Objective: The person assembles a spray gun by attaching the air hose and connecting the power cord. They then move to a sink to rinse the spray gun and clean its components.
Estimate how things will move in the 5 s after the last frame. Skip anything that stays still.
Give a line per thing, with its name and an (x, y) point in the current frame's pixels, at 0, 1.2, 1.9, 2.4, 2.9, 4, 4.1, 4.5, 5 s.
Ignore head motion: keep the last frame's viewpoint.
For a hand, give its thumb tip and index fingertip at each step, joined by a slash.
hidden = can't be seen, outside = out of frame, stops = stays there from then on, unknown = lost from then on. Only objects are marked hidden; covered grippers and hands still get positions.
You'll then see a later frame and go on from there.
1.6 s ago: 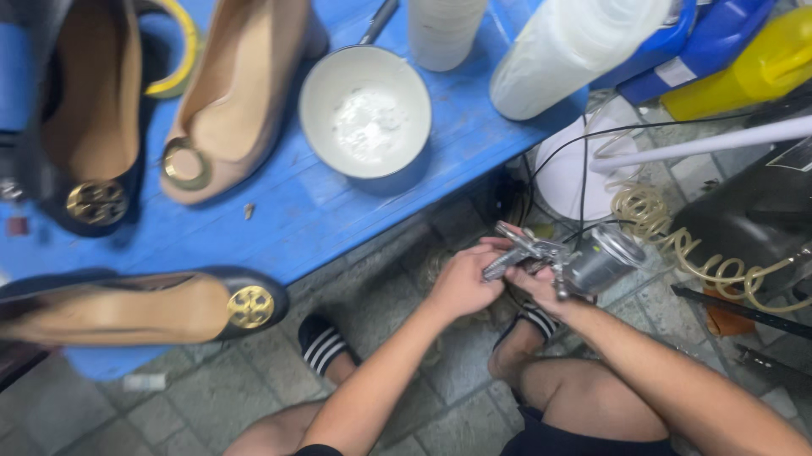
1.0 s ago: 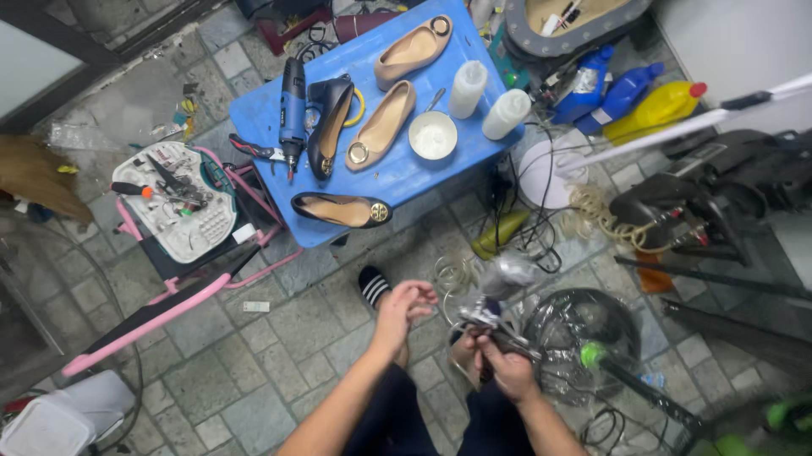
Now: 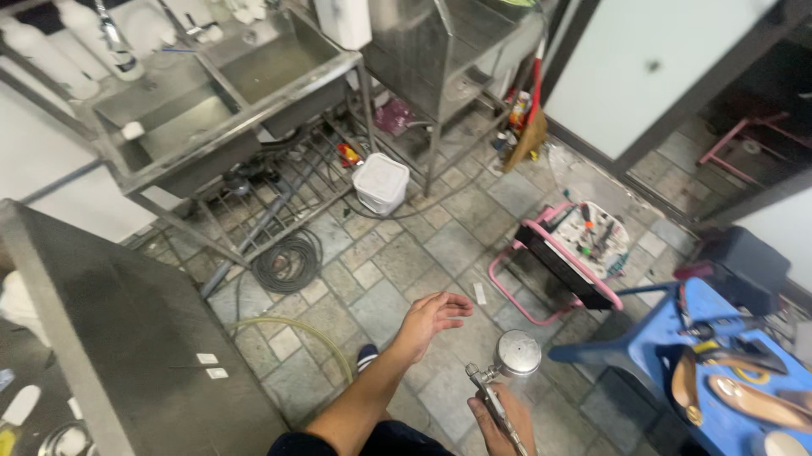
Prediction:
metal spray gun with cup: (497, 383) (454, 144) (504, 93) (511, 90) (474, 111) (231, 133) (213, 128) (197, 115) (229, 91)
round metal cup lid: (519, 350) (464, 105) (529, 64) (535, 73) (492, 91) hidden hidden hidden (223, 75)
left hand: (445, 292)/(464, 301) (372, 88)/(395, 93) outside unknown
right hand: (472, 400)/(481, 396) (440, 158)/(445, 164) (484, 102)/(486, 108) (481, 90)/(486, 96) (456, 116)/(460, 124) (249, 157)/(251, 160) (229, 151)/(230, 154) (208, 138)/(211, 140) (233, 113)/(240, 110)

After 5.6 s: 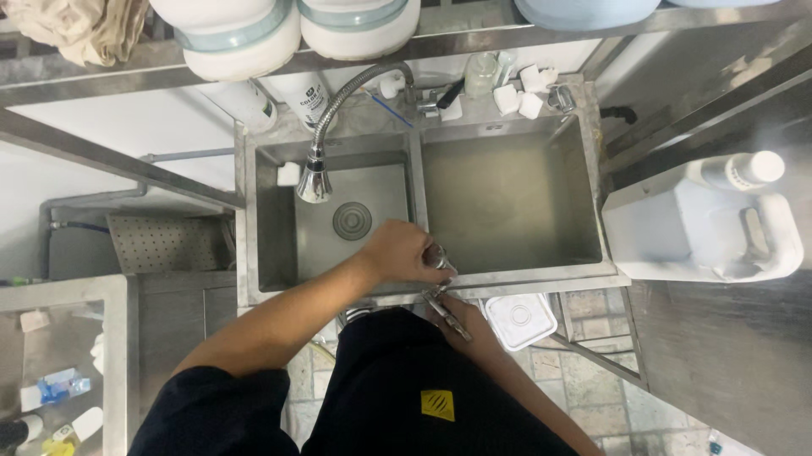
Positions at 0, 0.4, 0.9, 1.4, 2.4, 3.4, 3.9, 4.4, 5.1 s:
metal spray gun with cup: (439, 294) (416, 323) (392, 321) (351, 318) (337, 435) outside outside outside outside
round metal cup lid: (434, 255) (408, 262) (375, 271) (343, 280) (312, 418) outside outside outside outside
left hand: (448, 279)/(419, 262) (419, 270)/(407, 267) (395, 275)/(388, 264) (339, 312)/(332, 290) (317, 447)/(298, 453) outside outside outside outside
right hand: (434, 319)/(434, 300) (410, 338)/(414, 332) (382, 337)/(393, 336) (345, 342)/(353, 327) (362, 441)/(349, 434) outside outside outside outside

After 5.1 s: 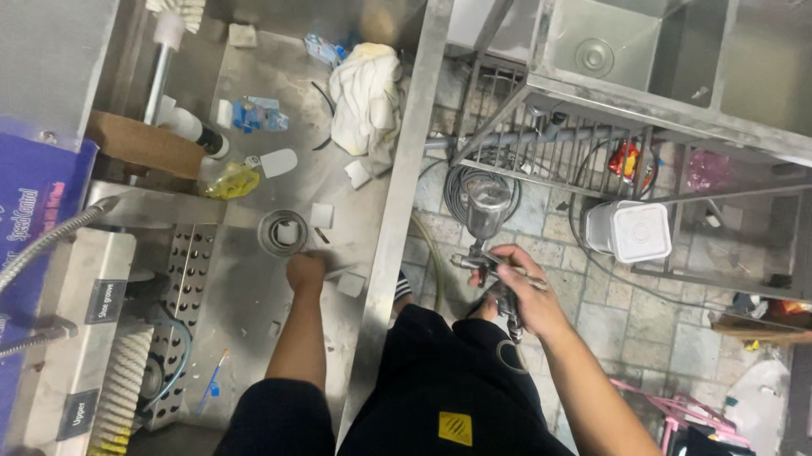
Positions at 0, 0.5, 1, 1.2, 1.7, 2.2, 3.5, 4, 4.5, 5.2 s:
metal spray gun with cup: (491, 256) (506, 267) (610, 289) (644, 307) (683, 322) (672, 312) (662, 304) (661, 302) (646, 305) (675, 309)
round metal cup lid: (487, 193) (513, 203) (619, 235) (655, 242) (700, 281) (691, 276) (697, 270) (690, 258) (679, 255) (702, 265)
thin metal pick tool: hidden (503, 269) (665, 307) (733, 323) outside (789, 313) (785, 317) (742, 314) (775, 312) (762, 321)
beige coiled air hose: (511, 357) (539, 364) (640, 382) (679, 389) (725, 392) (712, 377) (688, 364) (682, 371) (676, 376) hidden
left hand: (318, 246)/(311, 249) (497, 290)/(494, 279) (631, 266)/(617, 219) (670, 271)/(667, 229) (712, 315)/(718, 276) (697, 310)/(708, 275) (704, 306)/(718, 274) (699, 298)/(712, 259) (693, 294)/(696, 256) (712, 298)/(716, 257)
right hand: (502, 266)/(488, 260) (524, 285)/(497, 277) (614, 317)/(606, 317) (747, 320)/(734, 318) (799, 306)/outside (766, 302)/(786, 306) (756, 308)/(768, 306) (730, 308)/(751, 315) (753, 298)/(768, 305) (736, 305)/(750, 312)

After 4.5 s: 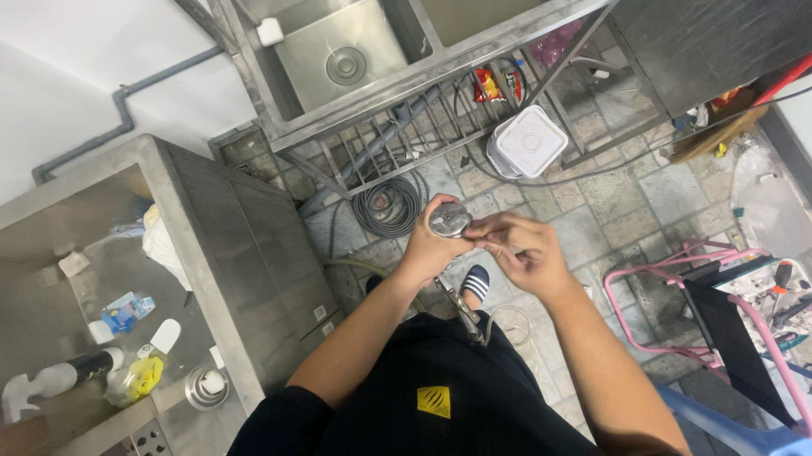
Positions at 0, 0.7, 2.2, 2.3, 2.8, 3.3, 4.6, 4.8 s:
round metal cup lid: (449, 219) (452, 226) (457, 221) (459, 219) (454, 223) (453, 223) (461, 234) (456, 235)
thin metal pick tool: (499, 244) (510, 249) (480, 249) (484, 248) (505, 242) (488, 261) (512, 244) (494, 258)
left hand: (480, 243)/(464, 208) (478, 247)/(461, 210) (469, 238)/(450, 207) (464, 236)/(449, 206) (474, 248)/(466, 213) (452, 223)/(461, 216) (462, 232)/(469, 230) (462, 232)/(462, 229)
right hand: (478, 243)/(489, 244) (485, 249)/(497, 248) (466, 246)/(490, 257) (460, 247)/(478, 259) (482, 240)/(504, 244) (471, 249)/(484, 258) (484, 249)/(502, 254) (477, 259)/(487, 257)

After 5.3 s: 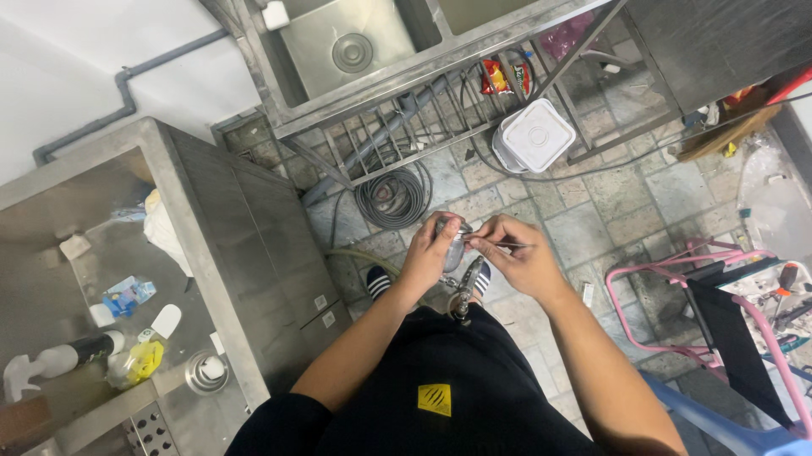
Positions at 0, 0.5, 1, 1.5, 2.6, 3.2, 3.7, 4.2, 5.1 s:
metal spray gun with cup: (462, 271) (439, 277) (389, 284) (379, 282) (310, 278) (314, 307) (329, 270) (432, 126) (399, 46)
round metal cup lid: (453, 225) (424, 229) (310, 237) hidden hidden (230, 343) (230, 343) hidden hidden
thin metal pick tool: (500, 243) (460, 243) hidden hidden hidden (294, 265) hidden hidden hidden
beige coiled air hose: hidden hidden (443, 315) (420, 324) hidden hidden (390, 279) hidden hidden
left hand: (455, 220)/(457, 221) (408, 220)/(430, 227) (288, 233)/(333, 226) (374, 251)/(380, 251) (208, 313)/(197, 307) (301, 275)/(303, 260) (271, 268)/(271, 260) (203, 358)/(198, 370) (347, 36)/(330, 23)
right hand: (474, 243)/(494, 246) (473, 229)/(456, 238) (413, 231)/(395, 254) (399, 231)/(371, 247) (329, 227)/(312, 250) (318, 239)/(311, 269) (338, 218)/(326, 220) (446, 146)/(444, 133) (400, 65)/(403, 59)

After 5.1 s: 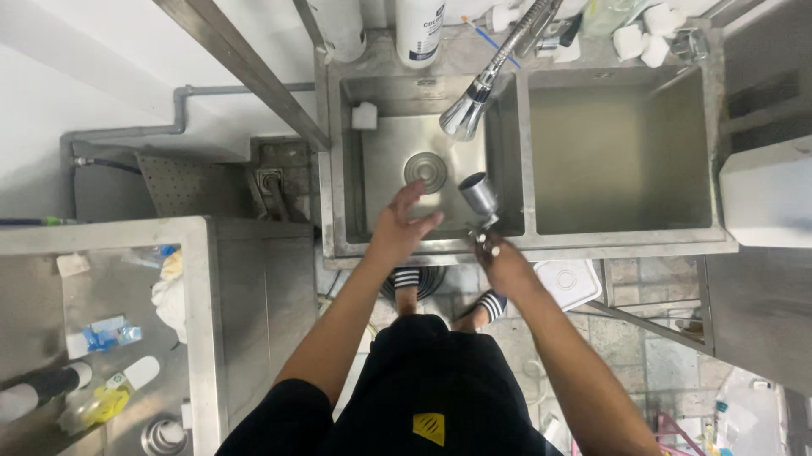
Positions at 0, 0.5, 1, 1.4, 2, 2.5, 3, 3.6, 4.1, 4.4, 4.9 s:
metal spray gun with cup: (482, 225) (463, 188) (556, 215) (690, 298) (724, 302) (750, 308) (768, 350) outside (779, 353) (771, 347) (766, 345)
beige coiled air hose: hidden hidden (530, 331) hidden hidden hidden hidden hidden (677, 368) (673, 362) (672, 362)
left hand: (437, 218)/(424, 189) (304, 278)/(306, 268) (353, 239)/(356, 231) (475, 238)/(476, 231) (538, 278)/(540, 268) (560, 271)/(559, 262) (598, 260)/(600, 257) (681, 345)/(684, 343) (688, 338)/(689, 344) stops
right hand: (476, 249)/(480, 235) (469, 208)/(467, 206) (531, 226)/(526, 230) (651, 281)/(652, 290) (693, 292)/(695, 300) (723, 295)/(725, 301) (744, 331)/(729, 334) (795, 351)/(759, 350) (793, 343)/(769, 340) (783, 333)/(760, 333) (781, 332)/(754, 333)

